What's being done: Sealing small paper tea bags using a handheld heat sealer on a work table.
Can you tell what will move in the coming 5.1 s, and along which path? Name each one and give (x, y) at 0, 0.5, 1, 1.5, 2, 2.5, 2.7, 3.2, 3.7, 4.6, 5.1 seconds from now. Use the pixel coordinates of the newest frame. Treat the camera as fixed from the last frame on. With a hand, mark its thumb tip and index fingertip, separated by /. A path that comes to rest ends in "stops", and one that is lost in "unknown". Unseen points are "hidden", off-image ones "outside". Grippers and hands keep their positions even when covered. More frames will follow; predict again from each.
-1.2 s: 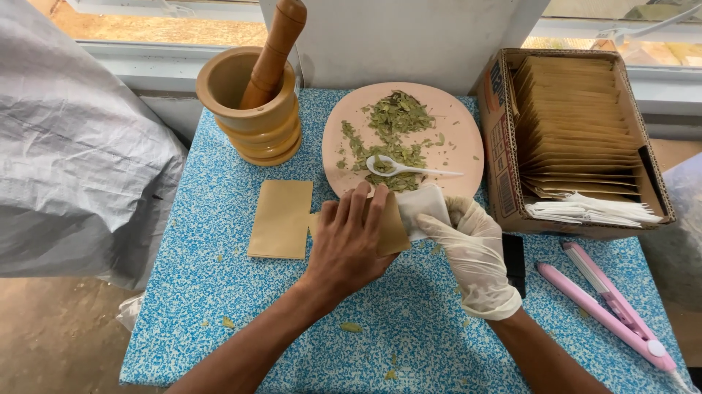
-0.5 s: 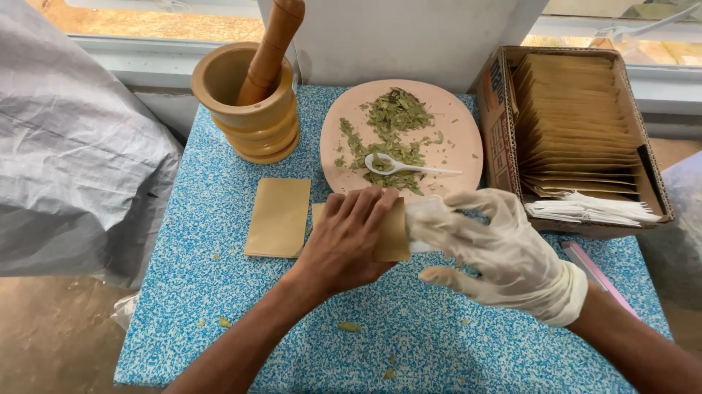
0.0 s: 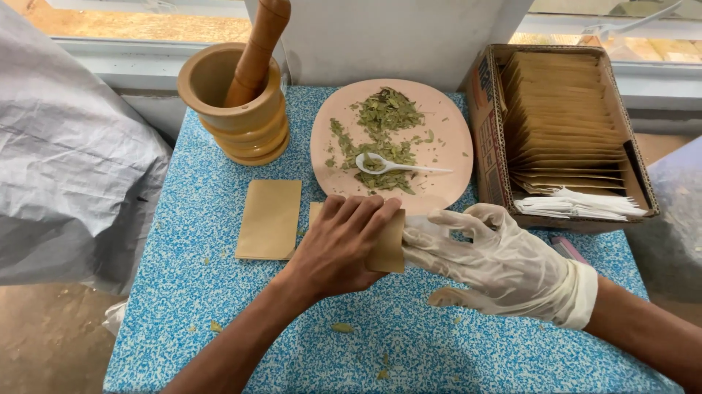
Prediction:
brown paper pouch: (358, 235) (360, 238) (360, 239) (362, 241) (365, 245) (367, 248) (369, 249) (370, 251) (374, 248) (388, 251) (410, 231)
left hand: (398, 267)/(397, 207) (399, 269)/(401, 212) (395, 265)/(394, 212) (400, 270)/(398, 212) (397, 275)/(398, 222) (401, 278)/(402, 227) (405, 279)/(402, 231) (407, 279)/(402, 239) (398, 277)/(397, 220) (403, 283)/(400, 221) (380, 207)/(371, 171)
right hand: (436, 301)/(427, 238) (428, 310)/(398, 248) (417, 318)/(389, 254) (415, 322)/(381, 247) (413, 324)/(382, 257) (407, 324)/(386, 260) (403, 325)/(366, 257) (400, 326)/(369, 257) (402, 323)/(377, 235) (407, 329)/(386, 243) (419, 308)/(418, 219)

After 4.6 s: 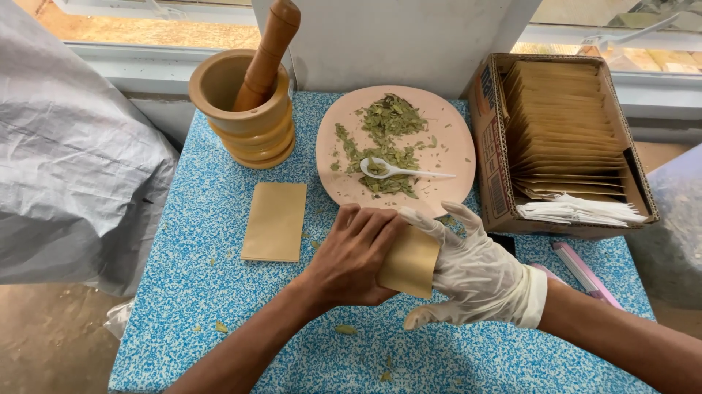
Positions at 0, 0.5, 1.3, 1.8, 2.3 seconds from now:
brown paper pouch: (392, 253) (413, 234) (408, 233) (398, 253) (390, 253)
left hand: (405, 285)/(404, 224) (384, 210)/(375, 174) (371, 203)/(376, 207) (426, 321)/(422, 214) (432, 313)/(424, 210)
right hand: (410, 330)/(390, 244) (422, 309)/(421, 221) (412, 309)/(408, 222) unknown

